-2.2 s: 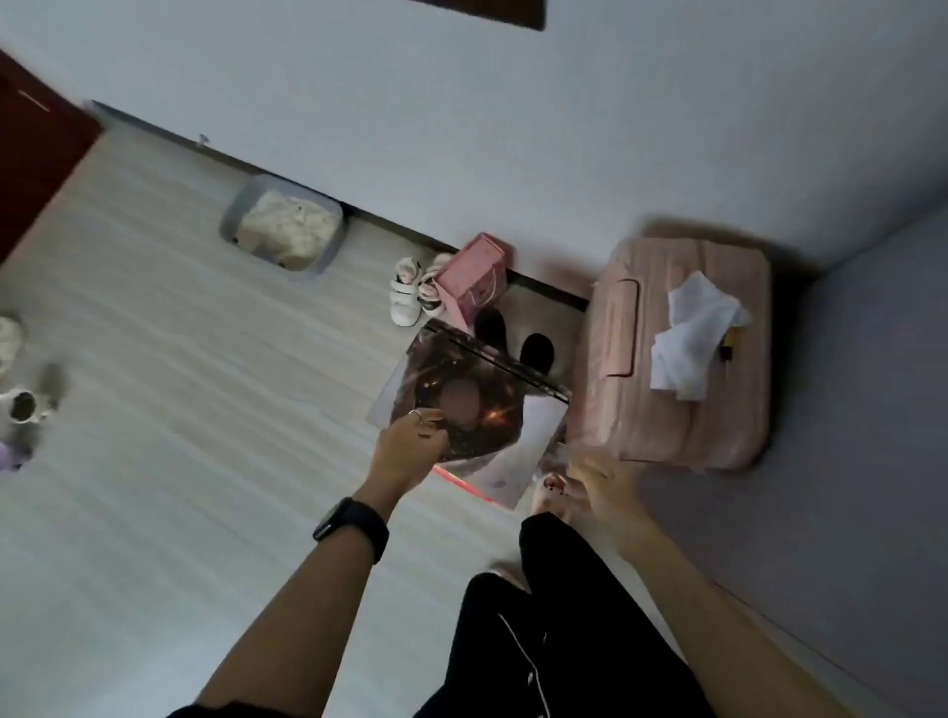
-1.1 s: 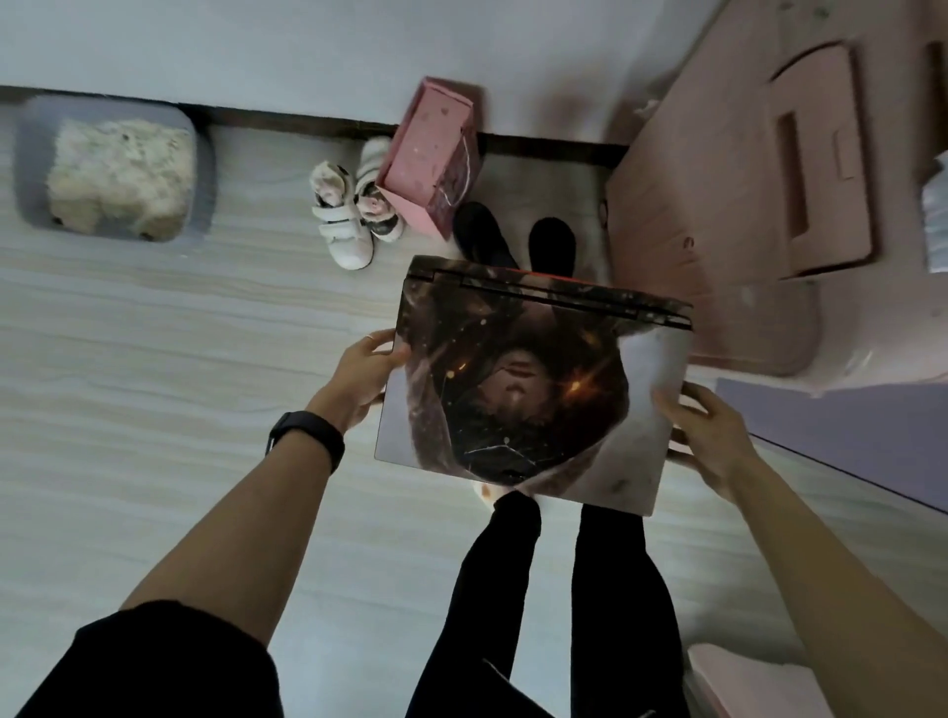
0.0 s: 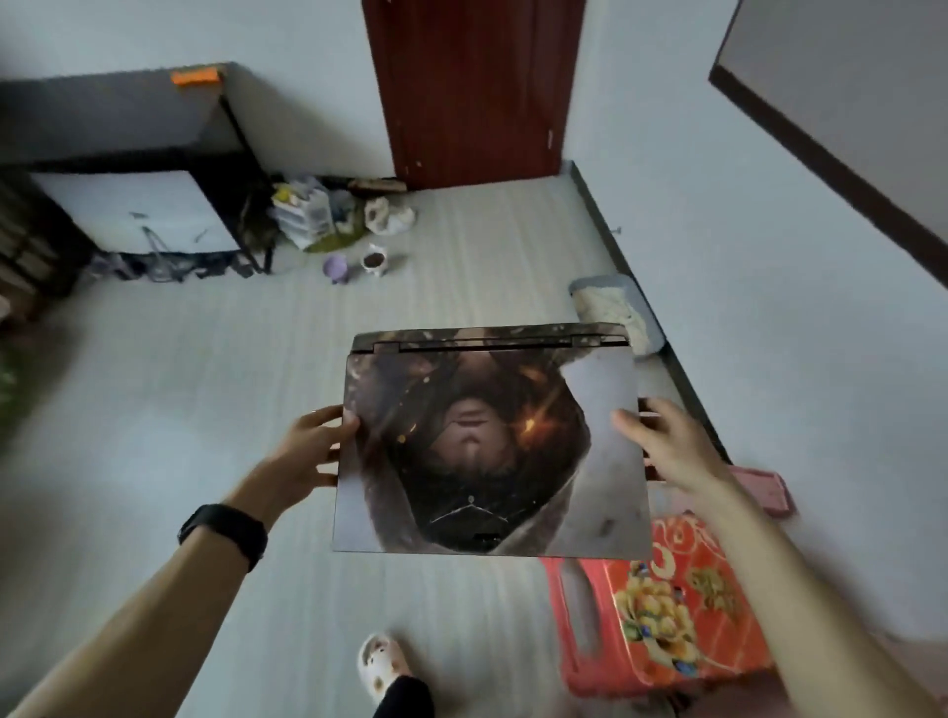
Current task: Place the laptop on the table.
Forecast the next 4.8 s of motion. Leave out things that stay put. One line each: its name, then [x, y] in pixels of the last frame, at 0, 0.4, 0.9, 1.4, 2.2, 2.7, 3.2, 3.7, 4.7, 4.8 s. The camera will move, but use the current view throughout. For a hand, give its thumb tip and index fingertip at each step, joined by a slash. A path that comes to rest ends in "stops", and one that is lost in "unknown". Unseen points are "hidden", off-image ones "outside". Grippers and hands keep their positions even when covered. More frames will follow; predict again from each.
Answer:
laptop with printed portrait lid: [492, 441] [171, 382] outside outside outside outside outside [10, 80] outside outside
left hand: [363, 420]/[365, 414] [0, 398]/[11, 391] outside outside outside outside outside [4, 123]/[5, 123] outside outside
right hand: [612, 409]/[616, 413] [297, 317]/[307, 320] [104, 215]/[114, 219] [28, 133]/[40, 140] [11, 77]/[22, 87] [27, 74]/[29, 79] [60, 97]/[79, 107] [86, 100]/[101, 109] [50, 128]/[83, 115] [56, 129]/[83, 114]

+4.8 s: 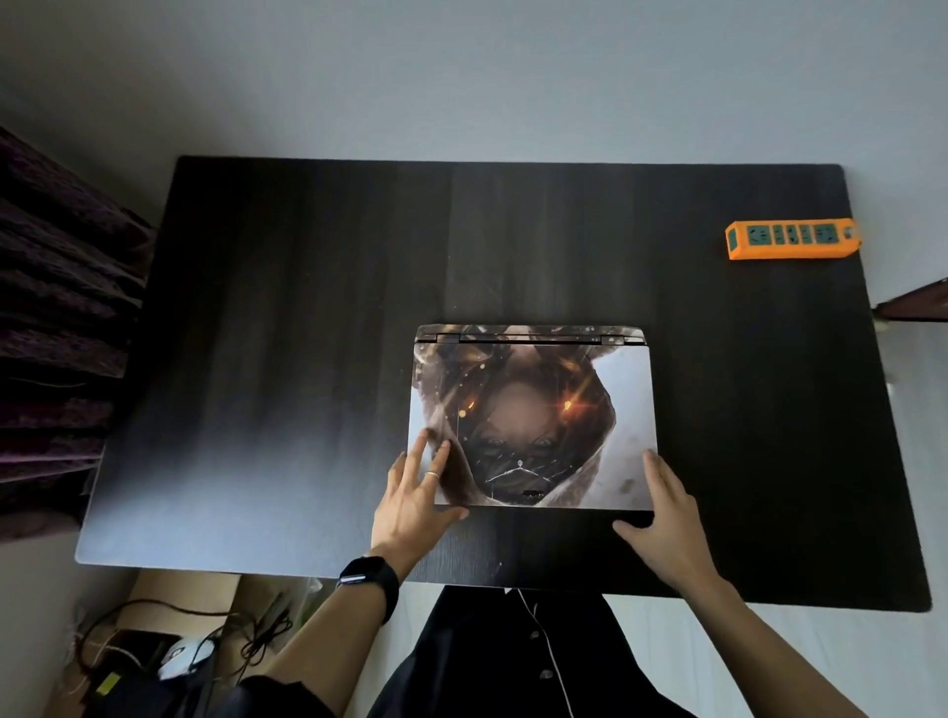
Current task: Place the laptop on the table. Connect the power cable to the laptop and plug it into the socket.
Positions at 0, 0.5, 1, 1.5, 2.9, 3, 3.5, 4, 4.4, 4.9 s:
laptop with printed portrait lid: [532, 415] [513, 373] [508, 348] [508, 340] [499, 348] stops
black power adapter with cable: [126, 688] [126, 688] [126, 688] [126, 688] [126, 688] [126, 688] [126, 688] [126, 688] [146, 681] outside
left hand: [465, 513]/[446, 443] [439, 458]/[429, 396] [433, 430]/[427, 369] [436, 425]/[428, 362] outside outside outside outside outside outside
right hand: [610, 521]/[649, 451] [591, 464]/[628, 400] [588, 438]/[624, 374] [594, 430]/[623, 369] outside outside outside outside outside outside

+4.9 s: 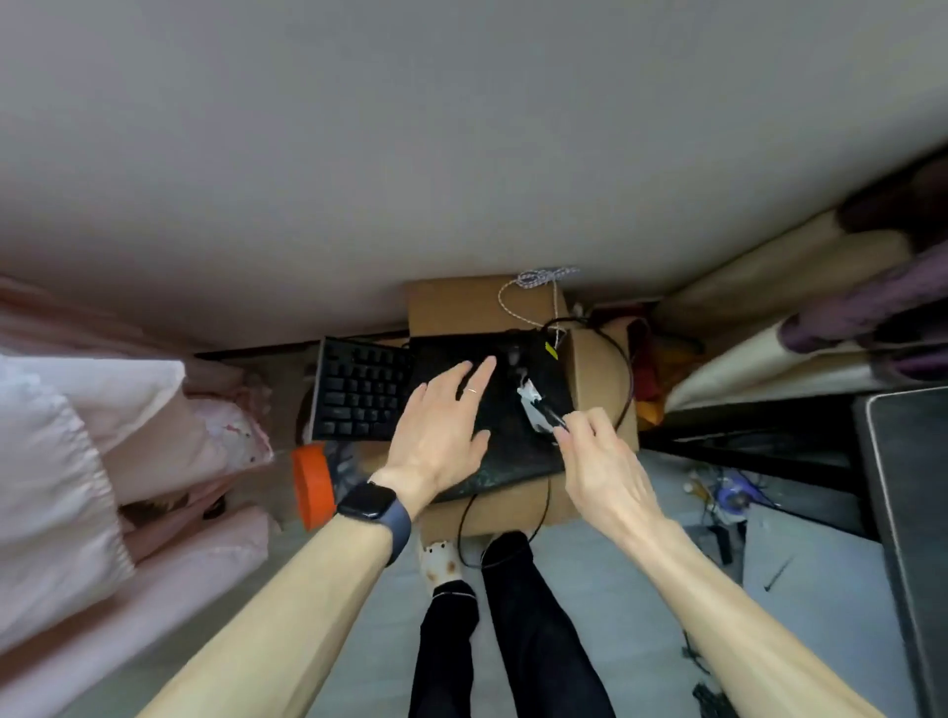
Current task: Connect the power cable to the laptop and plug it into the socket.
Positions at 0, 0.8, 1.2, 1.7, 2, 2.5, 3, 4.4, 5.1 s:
black power adapter with cable: [545, 378] outside outside hidden hidden outside outside outside outside

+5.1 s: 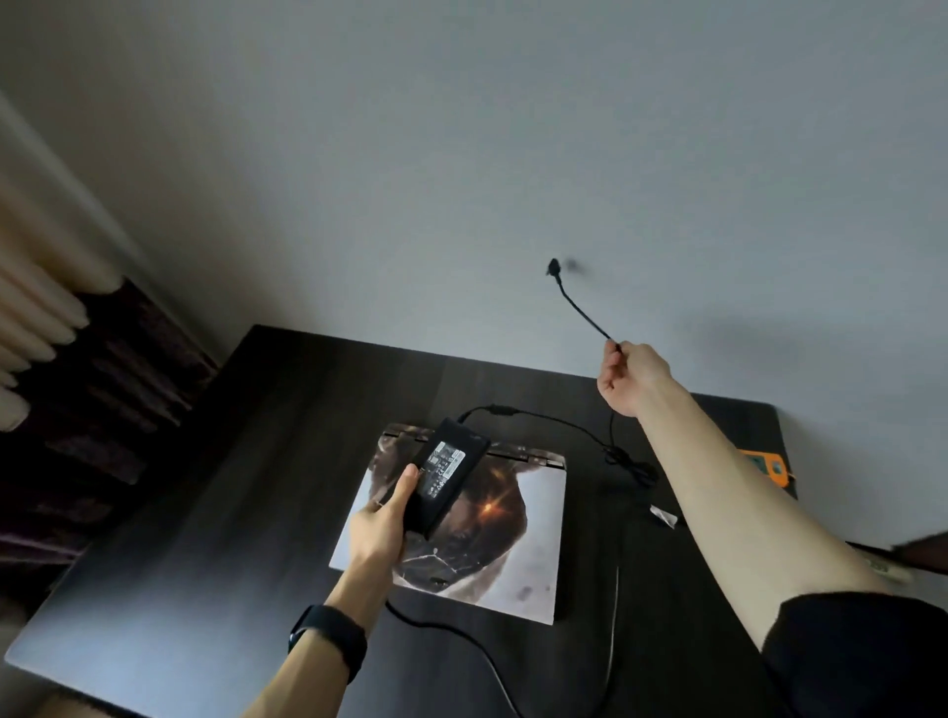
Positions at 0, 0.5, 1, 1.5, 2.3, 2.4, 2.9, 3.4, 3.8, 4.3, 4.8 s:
black power adapter with cable: [441, 474] [425, 460] [467, 437] [519, 421] [565, 423] [565, 423] [579, 424] [579, 424] [579, 425] [591, 432] [578, 430]
left hand: [416, 467]/[418, 496] [395, 445]/[405, 459] [484, 446]/[485, 449] [557, 422]/[552, 434] [603, 434]/[605, 444] [603, 434]/[607, 447] [575, 449]/[574, 454] [361, 445]/[361, 429] [357, 422]/[355, 418] [465, 408]/[468, 400] [509, 435]/[501, 417]
right hand: [618, 352]/[606, 345] [463, 368]/[462, 374] [539, 555]/[545, 615] [700, 495]/[698, 514] [700, 559]/[691, 558] [700, 565]/[694, 560] [643, 547]/[656, 524] [470, 471]/[476, 454] [453, 453]/[461, 440] [483, 393]/[500, 396] [514, 432]/[516, 430]

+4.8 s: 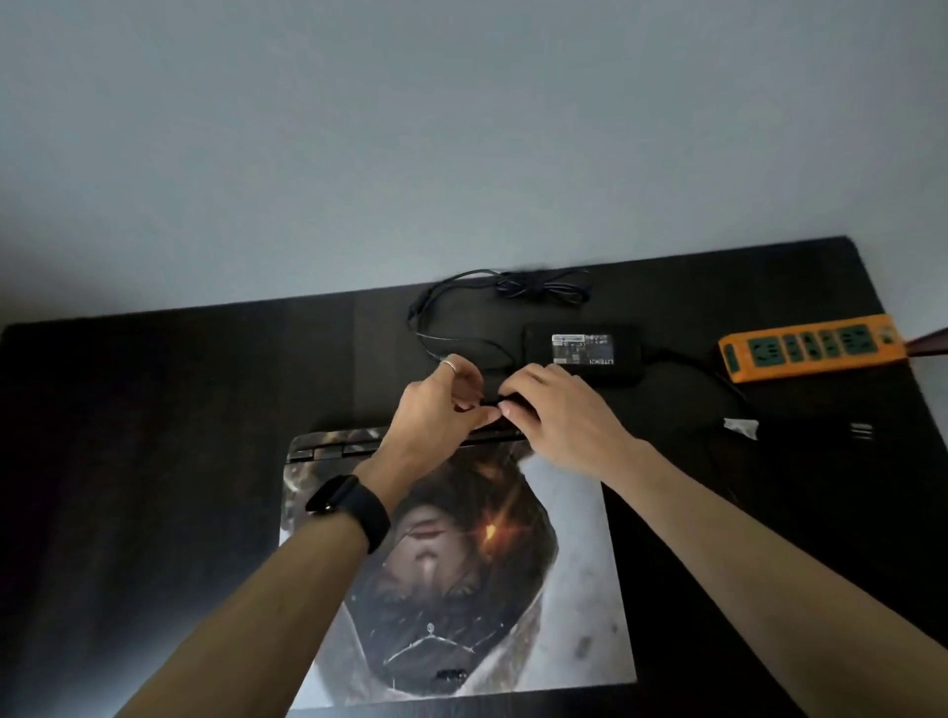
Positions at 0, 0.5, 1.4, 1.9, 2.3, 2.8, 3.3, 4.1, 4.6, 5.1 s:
left hand: [499, 414]/[476, 386] [486, 462]/[453, 422] [451, 508]/[409, 449] [466, 504]/[435, 446] [459, 488]/[434, 446] [455, 472]/[436, 417] [364, 550]/[289, 503] [610, 550]/[573, 489] [851, 507]/[768, 516] [743, 375]/[725, 382]
right hand: [504, 405]/[504, 395] [501, 383]/[490, 367] [442, 407]/[430, 400] [461, 471]/[437, 410] [451, 456]/[444, 406] [474, 466]/[485, 423] [501, 556]/[552, 499] [749, 592]/[761, 549] [866, 467]/[892, 413] [924, 437]/[915, 433]

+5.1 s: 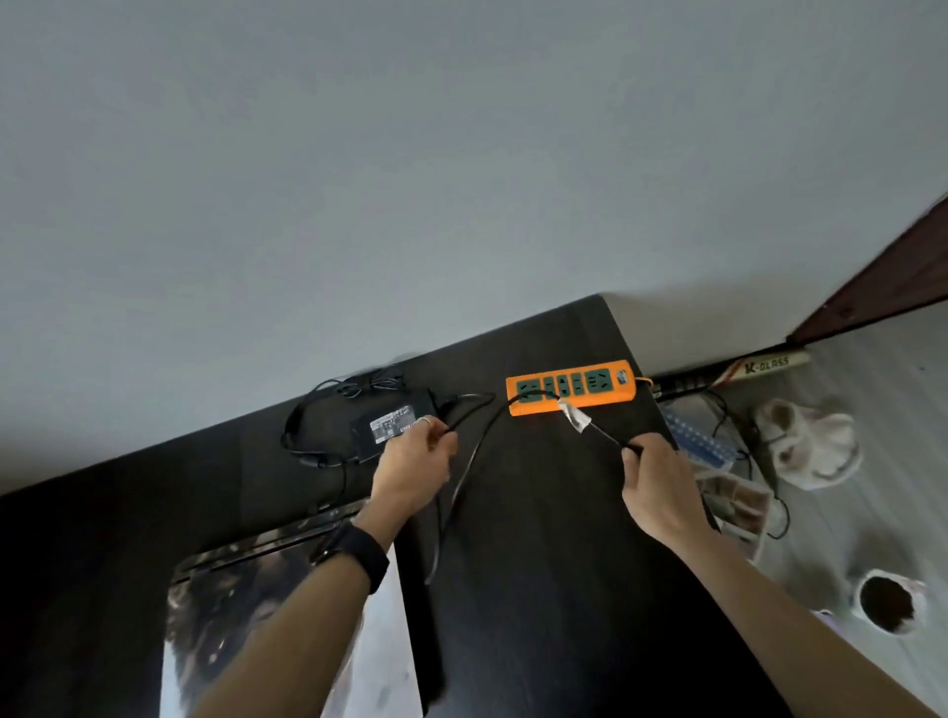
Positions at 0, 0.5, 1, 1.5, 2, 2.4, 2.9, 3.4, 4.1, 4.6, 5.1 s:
left hand: [454, 438]/[451, 444] [521, 440]/[527, 410] [567, 435]/[575, 413] [520, 394]/[516, 385] [517, 381]/[512, 376] [524, 378]/[521, 372] [523, 383]/[521, 378] [540, 387]/[536, 378] [542, 384]/[538, 375] [391, 542]/[352, 484] [358, 547]/[333, 497]
right hand: [629, 450]/[633, 446] [621, 444]/[624, 427] [613, 444]/[613, 405] [588, 421]/[608, 385] [591, 393]/[593, 363] [591, 395]/[593, 366] [591, 394]/[592, 367] [593, 394]/[594, 368] [592, 396]/[595, 366] [430, 540]/[443, 500] [438, 483]/[445, 472]

